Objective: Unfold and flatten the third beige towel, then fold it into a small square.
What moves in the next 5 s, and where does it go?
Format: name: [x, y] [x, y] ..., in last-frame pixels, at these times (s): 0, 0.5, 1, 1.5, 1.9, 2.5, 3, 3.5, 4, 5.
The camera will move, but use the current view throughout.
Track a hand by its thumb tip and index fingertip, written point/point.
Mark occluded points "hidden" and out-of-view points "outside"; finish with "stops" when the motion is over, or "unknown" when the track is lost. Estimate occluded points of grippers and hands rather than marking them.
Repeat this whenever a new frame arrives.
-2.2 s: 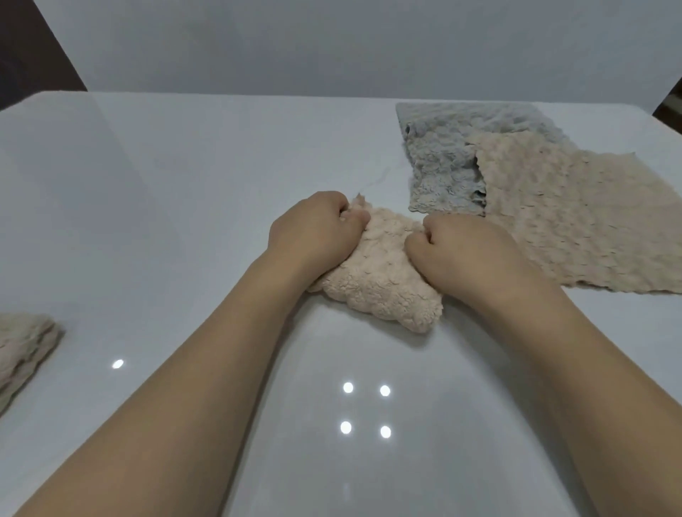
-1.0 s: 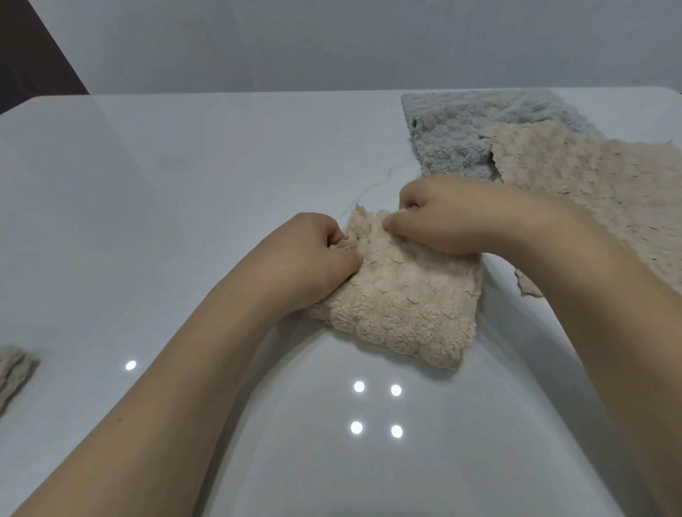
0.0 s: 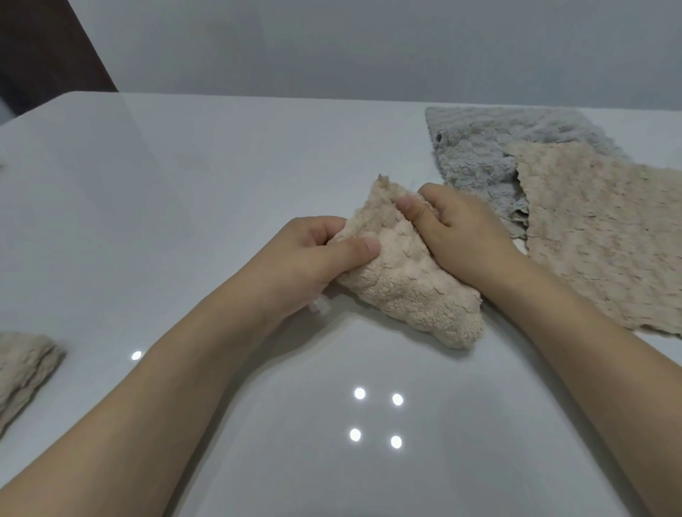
beige textured towel: [407, 267] [389, 259] [387, 257] [396, 248] [387, 226] [388, 228] [387, 243] [393, 246] [388, 249] [379, 201]
left hand: [380, 246]/[373, 262] [357, 230]/[351, 239] [369, 231]/[332, 264] [358, 262]/[377, 229] [415, 289]/[392, 274] [387, 290]/[378, 268] [394, 336]/[394, 270] [408, 292]/[388, 265] [393, 299]/[363, 234] [323, 190]/[330, 196]
right hand: [399, 194]/[429, 224] [402, 189]/[430, 225] [406, 189]/[431, 224] [417, 185]/[428, 216] [418, 182]/[429, 212] [413, 190]/[430, 207] [419, 187]/[436, 207] [420, 186]/[438, 207] [425, 189]/[440, 212] [450, 153]/[441, 161]

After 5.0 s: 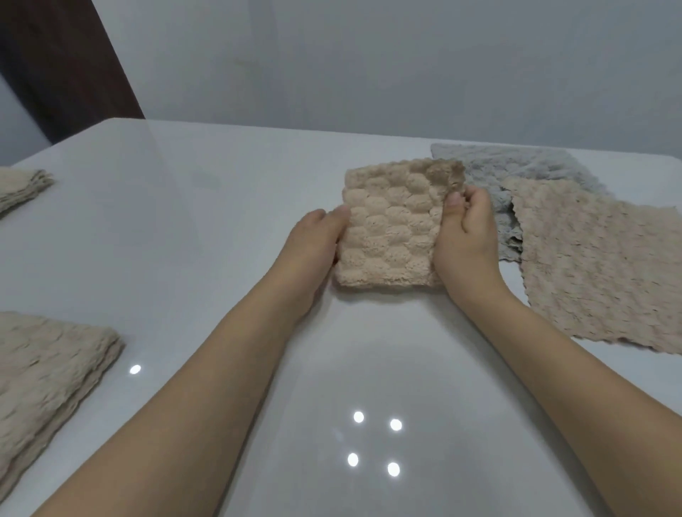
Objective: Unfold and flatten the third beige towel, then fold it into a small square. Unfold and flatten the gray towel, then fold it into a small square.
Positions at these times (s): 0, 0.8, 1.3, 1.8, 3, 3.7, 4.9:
beige textured towel: [394, 225] [281, 145] [259, 136] [258, 141] [255, 133] stops
gray textured towel: [492, 181] [492, 181] [492, 181] [492, 181] [492, 181] [469, 196] [436, 189]
left hand: [347, 214]/[350, 219] [249, 122]/[246, 132] [227, 128]/[228, 129] [232, 127]/[239, 124] [308, 154]/[300, 130] [428, 236]/[427, 217] [375, 174]/[378, 183]
right hand: [455, 188]/[447, 194] [316, 130]/[320, 137] [289, 129]/[292, 130] [294, 134]/[299, 128] [386, 154]/[385, 140] [499, 205]/[484, 189] [445, 231]/[447, 194]

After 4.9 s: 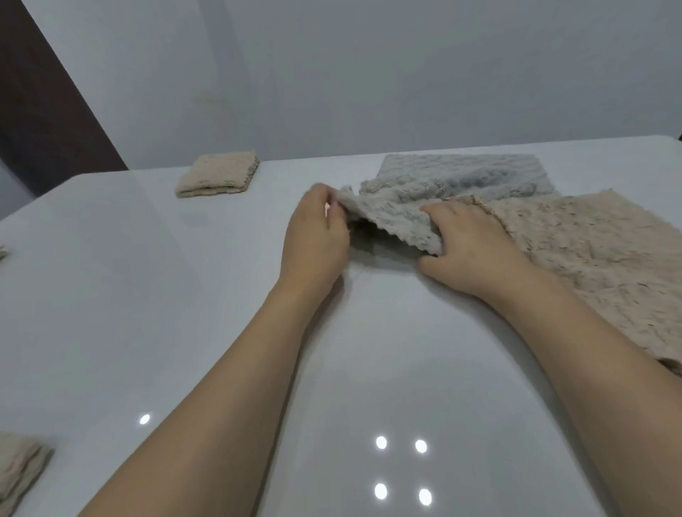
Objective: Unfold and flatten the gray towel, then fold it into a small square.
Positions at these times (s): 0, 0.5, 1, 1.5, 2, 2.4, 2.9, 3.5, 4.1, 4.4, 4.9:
gray textured towel: [410, 208] [369, 194] [327, 317] [289, 348] [335, 456] [340, 419] [335, 412] [328, 419] [321, 436] [310, 464] [312, 471]
left hand: [335, 204]/[341, 213] [255, 104]/[260, 102] [191, 189]/[184, 179] [84, 451]/[83, 441] [256, 323]/[271, 303] [291, 309]/[281, 275] [239, 307]/[228, 276] [246, 384]/[223, 328] outside/[278, 414] outside/[238, 461] outside
right hand: [424, 255]/[422, 213] [416, 92]/[415, 98] [408, 160]/[423, 180] [431, 331]/[433, 331] [343, 330]/[337, 294] [331, 295]/[341, 256] [379, 281]/[391, 250] [395, 356]/[410, 294] [353, 493]/[357, 395] outside/[389, 453] outside

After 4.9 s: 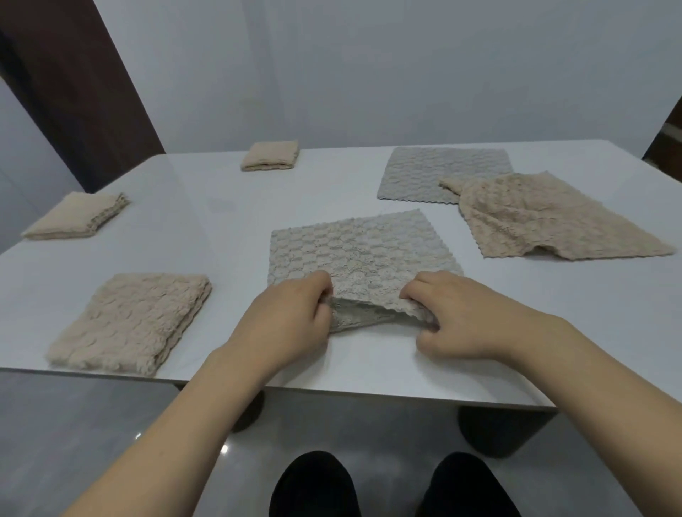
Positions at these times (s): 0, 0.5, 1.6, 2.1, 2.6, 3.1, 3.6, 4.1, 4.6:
gray textured towel: [364, 271] [361, 283] [348, 266] [350, 267] [356, 265] [357, 265] [362, 264] stops
left hand: [322, 299]/[327, 301] [303, 284]/[300, 300] [293, 226]/[292, 231] [278, 232]/[273, 249] [328, 255]/[318, 234] [317, 253]/[304, 234] [333, 229]/[329, 226] [338, 221]/[339, 222] [337, 223]/[332, 227]
right hand: [422, 333]/[405, 308] [436, 252]/[439, 257] [403, 211]/[409, 212] [411, 213]/[415, 215] [383, 231]/[386, 215] [398, 231]/[401, 214] [396, 219]/[400, 222] [399, 202]/[401, 205] [397, 199]/[406, 208]

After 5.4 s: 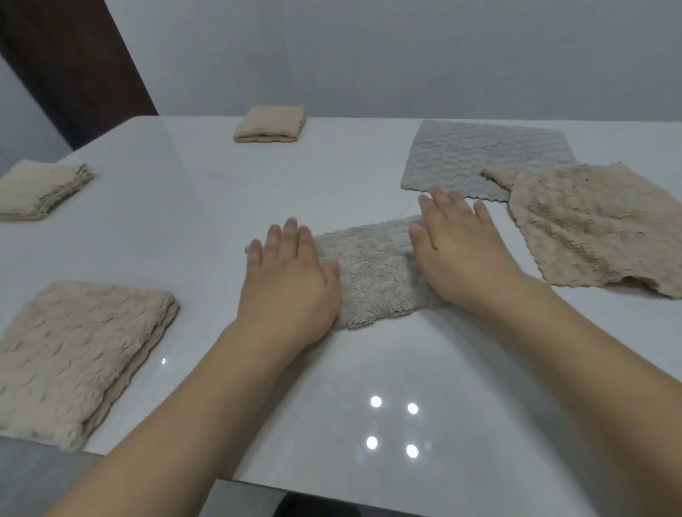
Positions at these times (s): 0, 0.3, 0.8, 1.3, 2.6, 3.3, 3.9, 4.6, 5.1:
gray textured towel: [373, 273] [378, 271] [371, 275] [358, 268] [379, 294] [387, 252] [383, 263] [388, 245] [387, 234]
left hand: [327, 255]/[301, 223] [315, 267]/[295, 236] [334, 251]/[313, 221] [309, 325]/[305, 303] [302, 313]/[289, 329] [369, 202]/[353, 217] [378, 209]/[356, 226] [362, 225]/[350, 223] [370, 208]/[352, 235]
right hand: [417, 227]/[422, 196] [437, 231]/[439, 205] [386, 218]/[391, 185] [365, 262]/[374, 232] [385, 387]/[402, 340] [436, 208]/[437, 221] [378, 203]/[404, 222] [387, 192]/[413, 215] [390, 183]/[412, 195]

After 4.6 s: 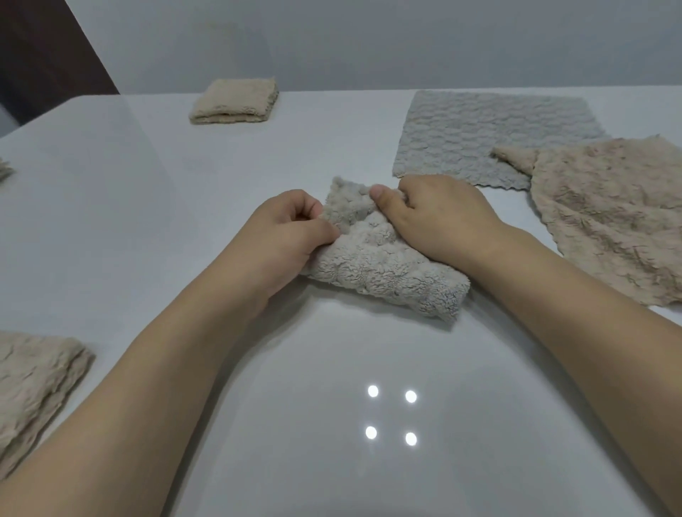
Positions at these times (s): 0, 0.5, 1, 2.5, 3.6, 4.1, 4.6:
gray textured towel: [378, 254] [377, 240] [378, 236] [370, 222] [358, 208] [359, 211] [355, 213]
left hand: [342, 232]/[326, 228] [351, 208]/[331, 243] [354, 218]/[337, 228] [394, 267]/[351, 257] [359, 267]/[368, 240] [360, 289]/[370, 247] [384, 296]/[374, 257]
right hand: [375, 183]/[410, 212] [379, 171]/[409, 186] [380, 167]/[406, 189] [384, 170]/[406, 185] [393, 169]/[411, 177] [393, 168]/[412, 183] [396, 165]/[414, 177]

